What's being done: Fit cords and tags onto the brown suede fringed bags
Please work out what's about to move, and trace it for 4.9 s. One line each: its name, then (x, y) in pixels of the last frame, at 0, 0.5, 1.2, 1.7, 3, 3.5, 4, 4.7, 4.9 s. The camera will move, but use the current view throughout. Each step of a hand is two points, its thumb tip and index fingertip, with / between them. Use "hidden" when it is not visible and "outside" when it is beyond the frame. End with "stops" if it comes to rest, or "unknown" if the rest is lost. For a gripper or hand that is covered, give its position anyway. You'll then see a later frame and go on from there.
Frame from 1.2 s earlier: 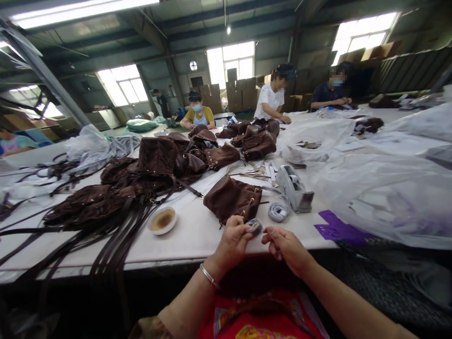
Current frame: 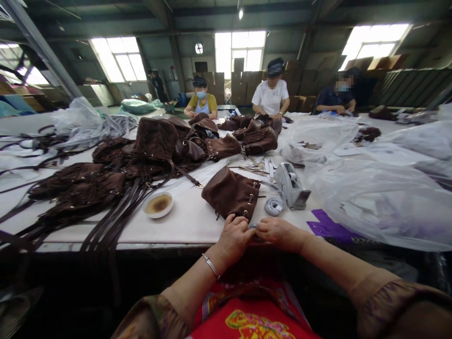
brown suede fringed bag: (231, 194) (231, 194) (231, 194) (231, 194) (231, 194) (231, 194) (231, 194) (231, 194) (216, 189)
coiled strap in white wrapping: (253, 229) (255, 231) (254, 228) (251, 223) (233, 214) (233, 214) (234, 214) (237, 218) (236, 211)
thin cardboard strip: hidden hidden hidden hidden hidden hidden (249, 173) (250, 217) (248, 220)
left hand: (253, 236)/(256, 232) (253, 236)/(253, 236) (253, 236)/(252, 235) (245, 227)/(248, 229) (227, 217)/(230, 219) unknown
right hand: (260, 238)/(260, 239) (264, 230)/(257, 229) (261, 234)/(255, 234) (280, 219)/(275, 215) (257, 174)/(261, 179) (257, 163)/(255, 164) (258, 172)/(258, 175) (255, 225)/(258, 226) (255, 226)/(257, 229)

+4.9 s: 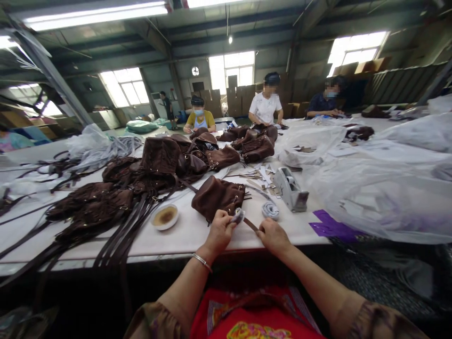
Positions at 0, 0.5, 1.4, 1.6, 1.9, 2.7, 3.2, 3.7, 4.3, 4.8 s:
coiled strap in white wrapping: (238, 217) (229, 207) (237, 218) (237, 218) (237, 220) (237, 222) (237, 222) (240, 224) (240, 227) (239, 232)
thin cardboard strip: (251, 225) (245, 215) (233, 211) (232, 211) (231, 209) (230, 213) (229, 215) (247, 235) (240, 224) (240, 230)
left hand: (235, 223)/(237, 225) (229, 210)/(229, 212) (234, 225)/(234, 229) (234, 225)/(234, 228) (234, 226)/(234, 228) (234, 229)/(234, 229) (235, 229)/(235, 227) (240, 230)/(239, 230) (243, 235)/(243, 234) (248, 240)/(245, 236)
right hand: (258, 231)/(261, 234) (253, 219)/(254, 225) (239, 219)/(243, 223) (239, 221)/(241, 224) (236, 223)/(238, 226) (236, 228)/(238, 230) (236, 229)/(239, 230) (250, 237)/(243, 231) (241, 230)/(241, 234) (240, 232)/(238, 235)

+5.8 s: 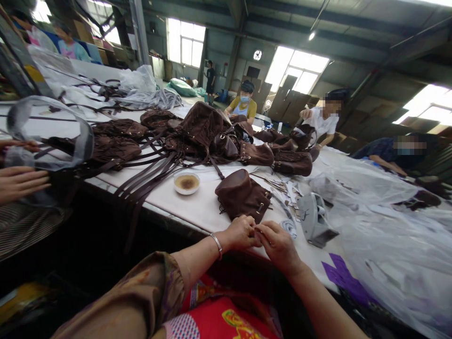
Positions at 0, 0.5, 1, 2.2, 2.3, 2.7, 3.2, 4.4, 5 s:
coiled strap in white wrapping: (256, 232) (256, 231) (256, 232) (257, 235) (257, 235) (262, 237) (269, 232) (265, 235) (263, 234)
thin cardboard strip: (258, 229) (256, 229) (256, 231) (257, 234) (257, 234) (261, 237) (266, 235) (263, 237) (262, 237)
left hand: (260, 246)/(252, 241) (261, 245)/(250, 241) (262, 246)/(254, 241) (260, 239)/(255, 239) (259, 240)/(255, 240) (261, 239)/(258, 241) (268, 237)/(263, 243) (263, 238)/(260, 241) (260, 240)/(258, 241)
right hand: (259, 232)/(254, 230) (259, 231)/(258, 235) (258, 233)/(258, 237) (264, 245)/(258, 235) (266, 246)/(258, 235) (277, 249)/(271, 234) (342, 216)/(338, 221) (277, 243)/(272, 250) (262, 237)/(262, 250)

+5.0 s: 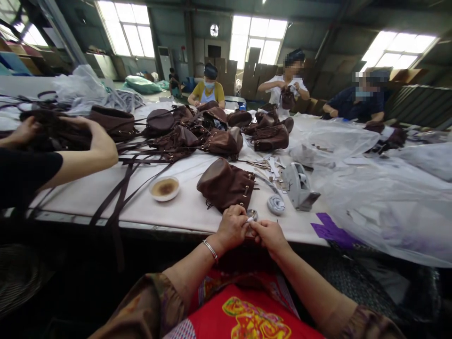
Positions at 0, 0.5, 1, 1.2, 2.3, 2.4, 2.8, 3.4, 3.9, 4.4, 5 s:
right hand: (250, 221)/(253, 233) (252, 221)/(249, 220) (250, 219)/(255, 208) (251, 220)/(254, 211) (260, 216)/(257, 210) (261, 216)/(258, 211) (260, 216)/(260, 208) (276, 217)/(276, 215) (302, 235)/(302, 232) (302, 244)/(303, 243) (297, 238)/(302, 245)

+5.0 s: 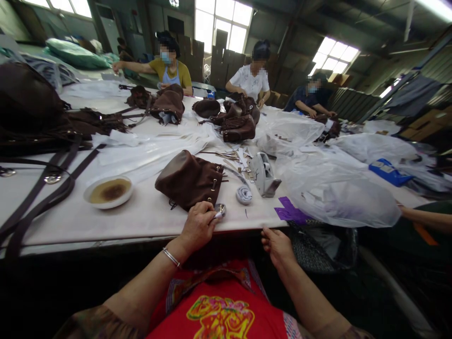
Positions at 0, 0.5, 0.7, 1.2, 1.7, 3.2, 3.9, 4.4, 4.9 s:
coiled strap in white wrapping: (220, 211) (219, 212) (218, 212) (216, 214) (216, 214) (215, 204) (211, 204) (215, 220) (213, 224)
thin cardboard strip: (219, 214) (218, 215) (217, 215) (215, 217) hidden (214, 205) (210, 205) (213, 222) hidden
left hand: (218, 219)/(219, 219) (218, 219)/(217, 219) (218, 220)/(217, 220) (217, 223)/(214, 224) (215, 223)/(214, 224) (214, 207)/(216, 211) (205, 204)/(206, 214) (214, 227)/(214, 226) (207, 236)/(210, 232)
right hand: (262, 226)/(267, 231) (260, 231)/(260, 235) (242, 228)/(242, 234) (212, 217)/(218, 225) (213, 217)/(220, 224) (213, 206)/(217, 212) (209, 211)/(209, 218) (228, 216)/(224, 217) (215, 234)/(212, 230)

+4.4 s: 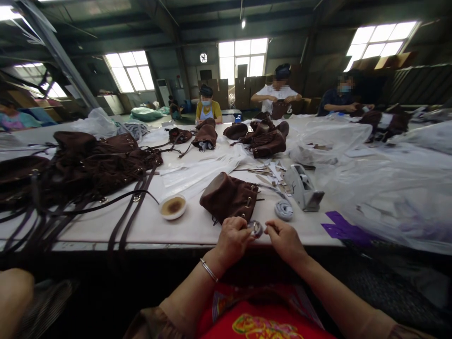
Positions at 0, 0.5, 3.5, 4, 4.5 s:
brown suede fringed bag: (229, 199) (231, 201) (218, 188) (239, 194) (259, 199)
coiled strap in white wrapping: (255, 229) (254, 233) hidden hidden (282, 246)
left hand: (255, 236)/(255, 235) (250, 244)/(252, 241) (144, 172)/(151, 183) unknown
right hand: (268, 227)/(263, 228) (257, 244)/(254, 239) unknown

